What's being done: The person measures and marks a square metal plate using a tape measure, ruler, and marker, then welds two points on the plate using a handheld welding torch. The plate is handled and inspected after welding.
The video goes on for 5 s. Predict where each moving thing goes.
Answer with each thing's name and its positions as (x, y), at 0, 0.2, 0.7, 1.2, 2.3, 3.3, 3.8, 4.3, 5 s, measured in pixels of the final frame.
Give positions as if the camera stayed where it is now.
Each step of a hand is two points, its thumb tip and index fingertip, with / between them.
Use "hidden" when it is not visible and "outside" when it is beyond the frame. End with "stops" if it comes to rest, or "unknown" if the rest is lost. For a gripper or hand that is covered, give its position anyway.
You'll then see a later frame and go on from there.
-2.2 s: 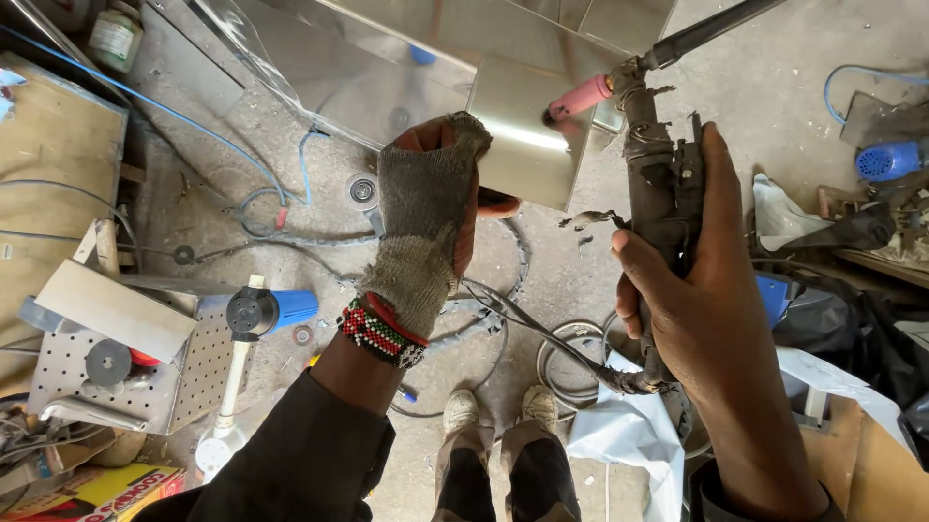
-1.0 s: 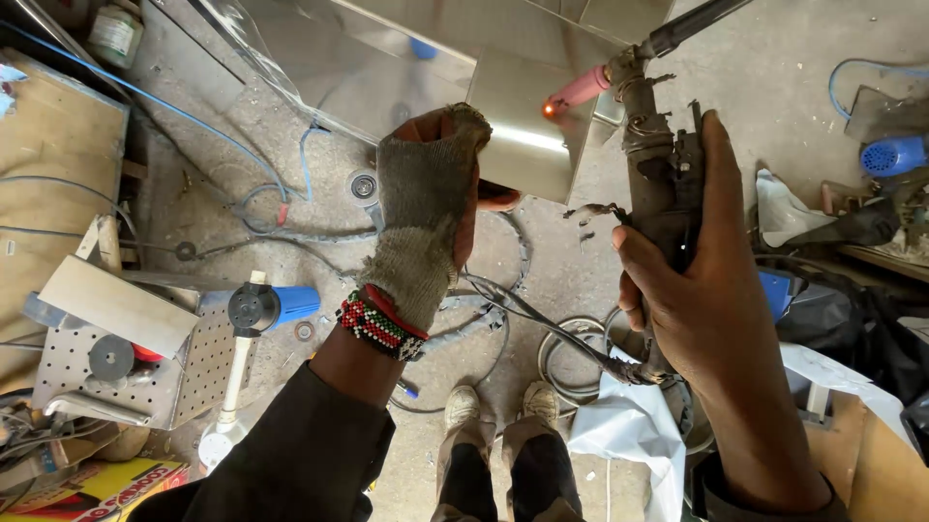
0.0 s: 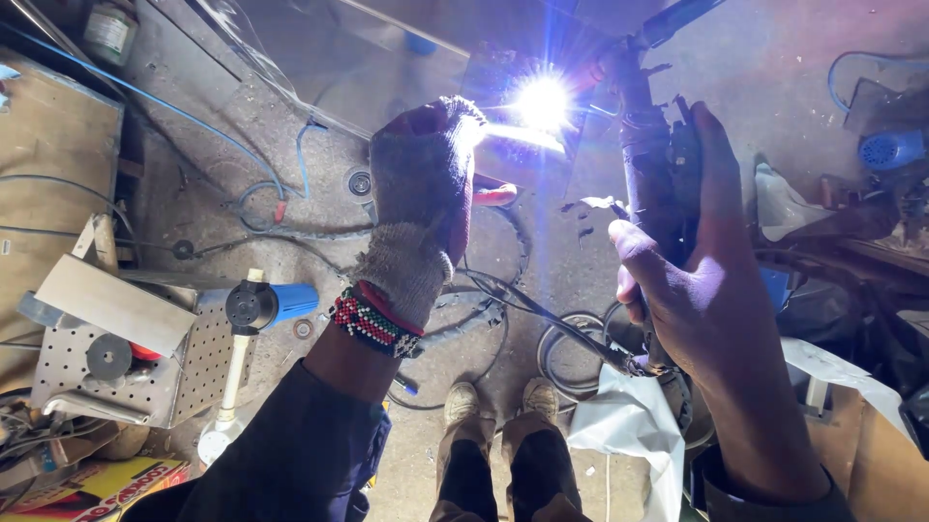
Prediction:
square metal plate: (523, 116) (526, 124) (513, 121) (528, 133) (565, 184) (525, 91) stops
welding torch with pink nozzle: (649, 157) (652, 162) (766, 154) (743, 144) (699, 86) (666, 173) (654, 163) (654, 165) (655, 171)
left hand: (469, 126)/(476, 136) (484, 127)/(473, 147) (468, 131)/(476, 142) (481, 160)/(475, 170) (501, 126)/(503, 83) (473, 128)/(463, 148) (473, 132)/(472, 133) (471, 129)/(463, 143) (475, 143)/(472, 146)
right hand: (617, 236)/(691, 111) (628, 237)/(715, 104) (700, 216)/(858, 110) (655, 207)/(715, 184) (625, 157)/(686, 92) (673, 214)/(732, 108) (650, 213)/(718, 107) (646, 220)/(715, 111) (644, 228)/(711, 116)

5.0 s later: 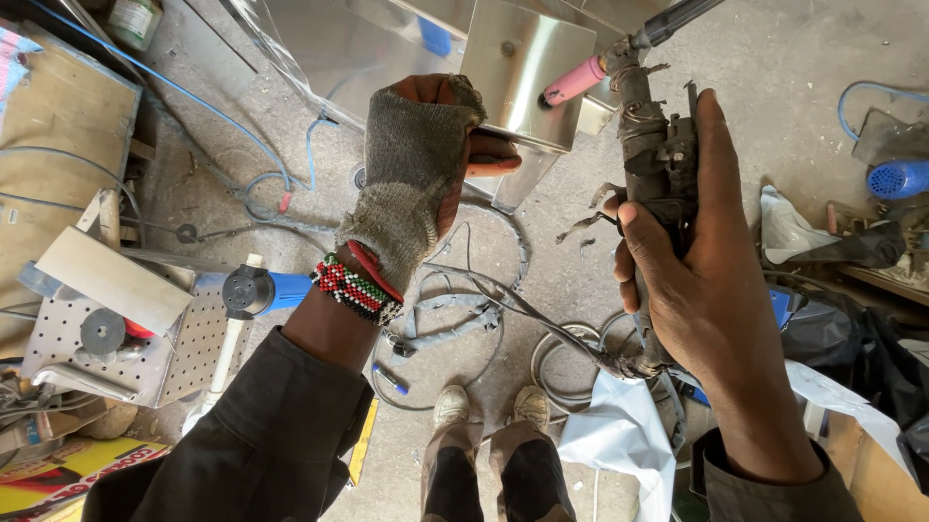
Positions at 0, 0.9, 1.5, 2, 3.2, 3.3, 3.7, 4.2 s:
square metal plate: (524, 74) (523, 73) (524, 74) (526, 75) (517, 76) (523, 91) (484, 114) (382, 153)
welding torch with pink nozzle: (647, 152) (647, 151) (646, 153) (648, 153) (770, 134) (754, 139) (704, 136) (656, 29)
left hand: (473, 123)/(469, 124) (476, 124)/(467, 123) (473, 122)/(477, 117) (475, 119)/(471, 117) (467, 140)/(478, 120) (466, 151)/(461, 145) (435, 172)/(427, 167) (352, 220)/(337, 220)
right hand: (632, 208)/(705, 99) (634, 206)/(707, 102) (630, 209)/(703, 104) (627, 209)/(697, 102) (732, 194)/(895, 84) (718, 204)/(865, 93) (676, 194)/(712, 126) (626, 35)/outside

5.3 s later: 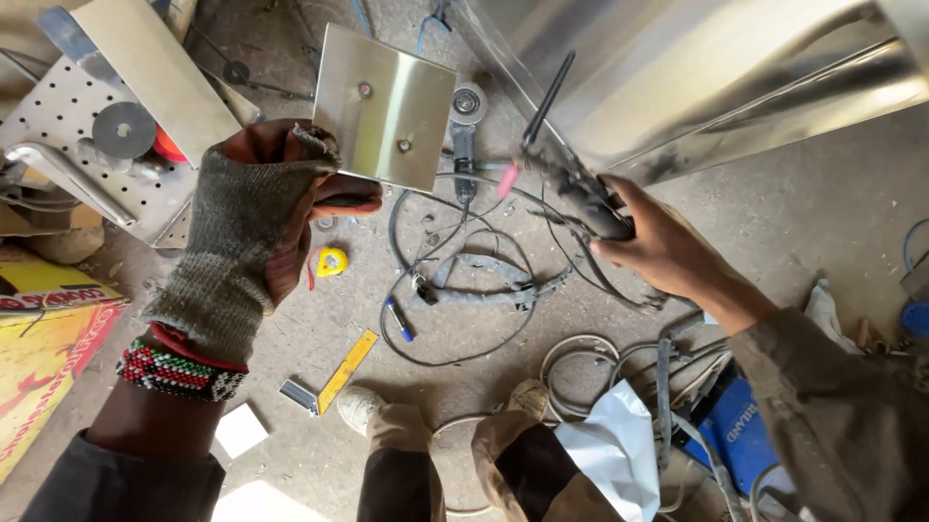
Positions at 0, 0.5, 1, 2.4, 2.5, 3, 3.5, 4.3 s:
square metal plate: (383, 109) (322, 192) (335, 250) (306, 253) (304, 248) (298, 232) (293, 224) (308, 175)
welding torch with pink nozzle: (584, 197) (554, 252) (429, 251) (413, 272) (414, 276) (385, 268) (382, 286) (381, 285)
left hand: (330, 137)/(342, 143) (291, 222)/(297, 209) (309, 264)/(315, 258) (278, 261)/(289, 260) (276, 256)/(286, 254) (271, 245)/(273, 244) (276, 240)/(265, 232) (306, 201)/(296, 193)
right hand: (599, 252)/(597, 183) (573, 269)/(564, 241) (440, 265)/(434, 244) (405, 280)/(403, 267) (404, 280)/(404, 269) (378, 287)/(374, 266) (383, 288)/(370, 255) (346, 176)/(345, 165)

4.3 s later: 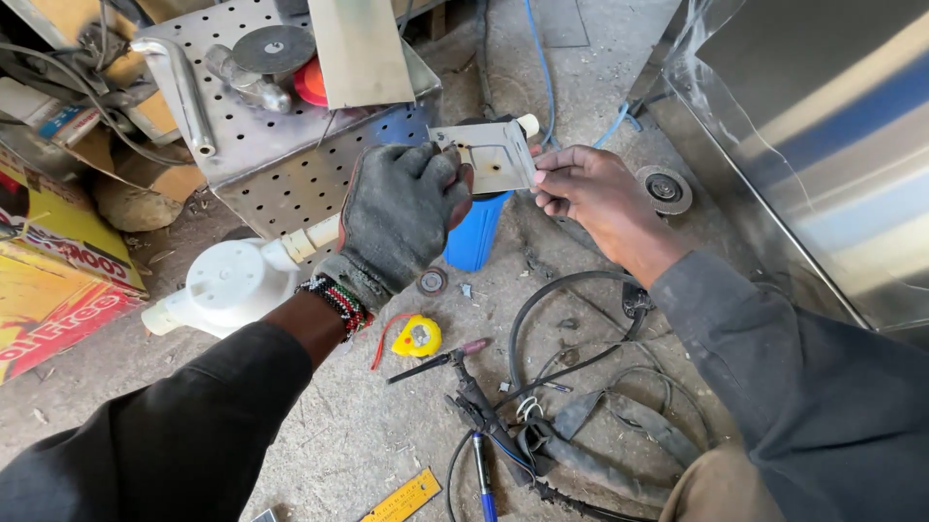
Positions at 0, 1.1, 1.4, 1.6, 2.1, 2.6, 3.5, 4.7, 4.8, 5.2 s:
square metal plate: (486, 157) (474, 150) (506, 152) (496, 147) (485, 156) (486, 140) (483, 157) (482, 136) stops
left hand: (467, 192)/(460, 173) (428, 123)/(395, 89) (471, 170)/(456, 194) (450, 174)/(473, 181) (438, 129)/(435, 106) (420, 113)/(428, 110) (431, 136)/(445, 130) (431, 119)/(442, 109) (431, 121)/(440, 114) (429, 130)/(439, 114)
right hand: (541, 176)/(538, 170) (494, 214)/(482, 213) (586, 240)/(572, 222) (627, 206)/(612, 210) (402, 425)/(408, 434) (389, 406)/(400, 400) (381, 413)/(397, 408) (371, 447)/(370, 437) (396, 453)/(386, 433) (474, 323)/(466, 335)

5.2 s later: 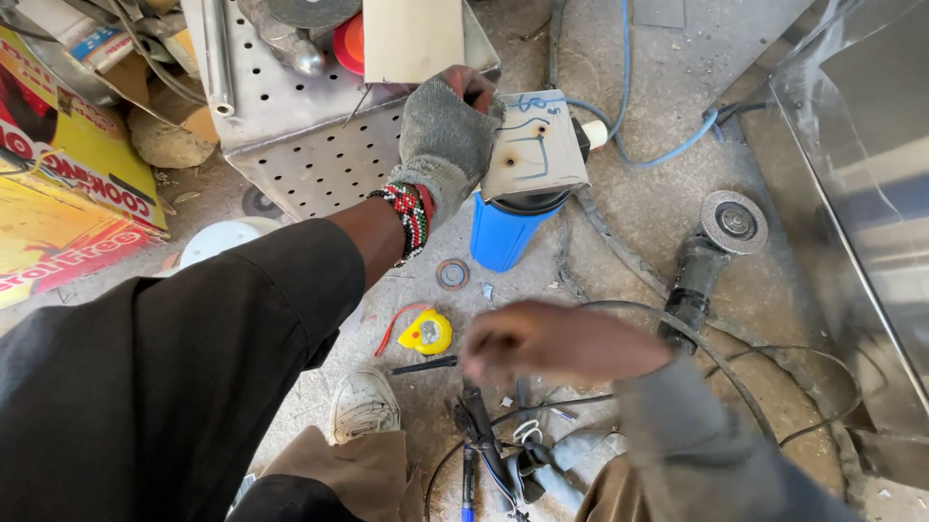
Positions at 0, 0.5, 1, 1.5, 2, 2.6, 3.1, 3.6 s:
square metal plate: (531, 144) (532, 140) (534, 142) (538, 147) (540, 147) (540, 147) (537, 146) (539, 165)
left hand: (470, 128)/(485, 112) (461, 124)/(480, 111) (470, 108)/(492, 97) (475, 107)/(488, 103) (477, 107)/(487, 103) (467, 122)/(483, 114) (475, 99)/(483, 88) (425, 89)/(425, 115)
right hand: (476, 371)/(466, 377) (593, 179)/(587, 183) (596, 180)/(594, 174) (603, 177)/(598, 171) (604, 173)/(599, 165) (604, 174)/(601, 166) (615, 172)/(614, 167) (668, 209)/(671, 198)

